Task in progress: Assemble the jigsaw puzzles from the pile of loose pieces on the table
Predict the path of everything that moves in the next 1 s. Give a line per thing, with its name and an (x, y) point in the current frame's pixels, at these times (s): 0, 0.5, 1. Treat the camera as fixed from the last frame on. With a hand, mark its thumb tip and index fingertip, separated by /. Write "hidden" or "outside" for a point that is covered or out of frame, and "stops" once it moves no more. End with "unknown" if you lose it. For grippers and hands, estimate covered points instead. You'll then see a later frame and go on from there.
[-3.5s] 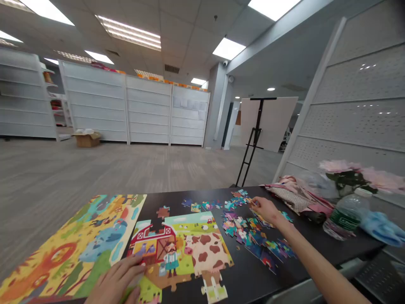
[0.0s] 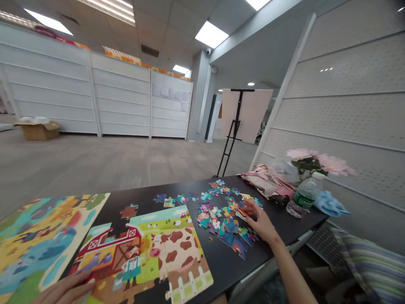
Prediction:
red barn roof puzzle piece: (243, 211) (246, 211) (253, 208)
right hand: (250, 217)/(244, 202) (246, 218)/(243, 203) (252, 209)/(253, 207)

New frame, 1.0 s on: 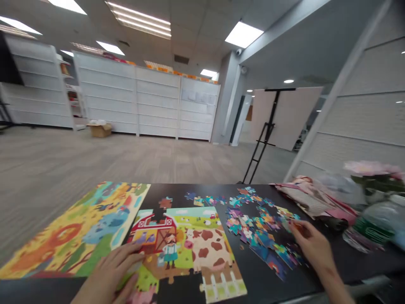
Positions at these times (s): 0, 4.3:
red barn roof puzzle piece: (292, 225) (155, 218)
right hand: (290, 226)/(291, 224) (201, 291)/(198, 287)

